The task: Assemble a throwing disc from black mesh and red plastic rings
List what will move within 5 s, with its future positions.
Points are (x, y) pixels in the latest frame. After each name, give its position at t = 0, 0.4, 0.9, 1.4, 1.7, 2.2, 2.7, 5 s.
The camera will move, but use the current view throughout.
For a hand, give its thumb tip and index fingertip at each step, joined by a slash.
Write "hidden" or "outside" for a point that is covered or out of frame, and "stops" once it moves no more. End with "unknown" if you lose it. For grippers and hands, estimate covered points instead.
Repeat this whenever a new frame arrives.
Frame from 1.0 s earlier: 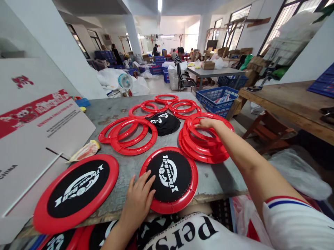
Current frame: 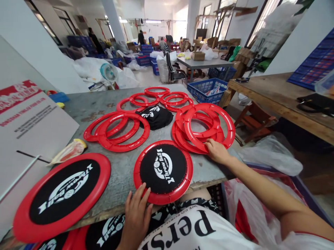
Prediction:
red plastic ring: (209, 128) (202, 124) (202, 116) (181, 145) (161, 173) (166, 168) (167, 180) outside
red ring with black printed mesh: (163, 171) (163, 171) (163, 171) (163, 171) (163, 171) (166, 167) (167, 178) outside
left hand: (148, 204)/(150, 190) (150, 202)/(153, 189) (150, 202)/(154, 189) (134, 186)/(126, 174) (117, 175)/(133, 166) (138, 168)/(136, 165) (137, 172)/(135, 170) outside/(171, 246)
right hand: (208, 149)/(205, 145) (203, 147)/(201, 139) (197, 145)/(200, 133) unknown

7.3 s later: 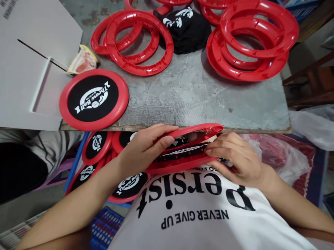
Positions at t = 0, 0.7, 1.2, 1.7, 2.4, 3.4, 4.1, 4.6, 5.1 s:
red plastic ring: (180, 139) (188, 148) (183, 159) (178, 164) (181, 168) (196, 159) stops
red ring with black printed mesh: (180, 154) (189, 160) (184, 167) (178, 167) (181, 171) (196, 162) (197, 158) stops
left hand: (175, 137)/(182, 131) (165, 159)/(179, 143) (156, 178)/(170, 156) (150, 183)/(166, 164) (148, 188)/(166, 171) (167, 173)/(186, 164) (166, 171)/(185, 158) (170, 170)/(189, 159) (169, 172)/(191, 159)
right hand: (209, 161)/(206, 155) (220, 162)/(221, 156) (215, 169)/(214, 163) (216, 174)/(216, 176) (223, 182)/(220, 185) (235, 178)/(238, 173) (240, 173)/(243, 167) stops

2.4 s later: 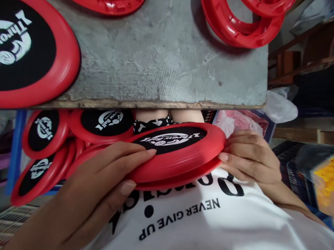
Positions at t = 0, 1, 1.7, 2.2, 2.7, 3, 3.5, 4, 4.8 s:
red plastic ring: (171, 149) (191, 136) (191, 132) (191, 133) (190, 133) (189, 134) (189, 134) (188, 133) (183, 137)
red ring with black printed mesh: (171, 151) (191, 139) (191, 134) (191, 135) (190, 135) (189, 134) (189, 134) (188, 133) (183, 137)
left hand: (128, 179)/(152, 155) (155, 156)/(179, 142) (153, 154)/(178, 136) (159, 152)/(184, 136) (157, 155)/(187, 135) (152, 158)/(178, 137) (151, 159)/(179, 136) (148, 161)/(179, 136) unknown
right hand: (217, 157)/(217, 161) (227, 152)/(234, 146) (233, 146)/(241, 139) (231, 148)/(241, 140) (230, 147)/(237, 140) (229, 146)/(239, 143) (230, 143)/(243, 143) (228, 144)/(242, 143) (227, 144)/(240, 144)

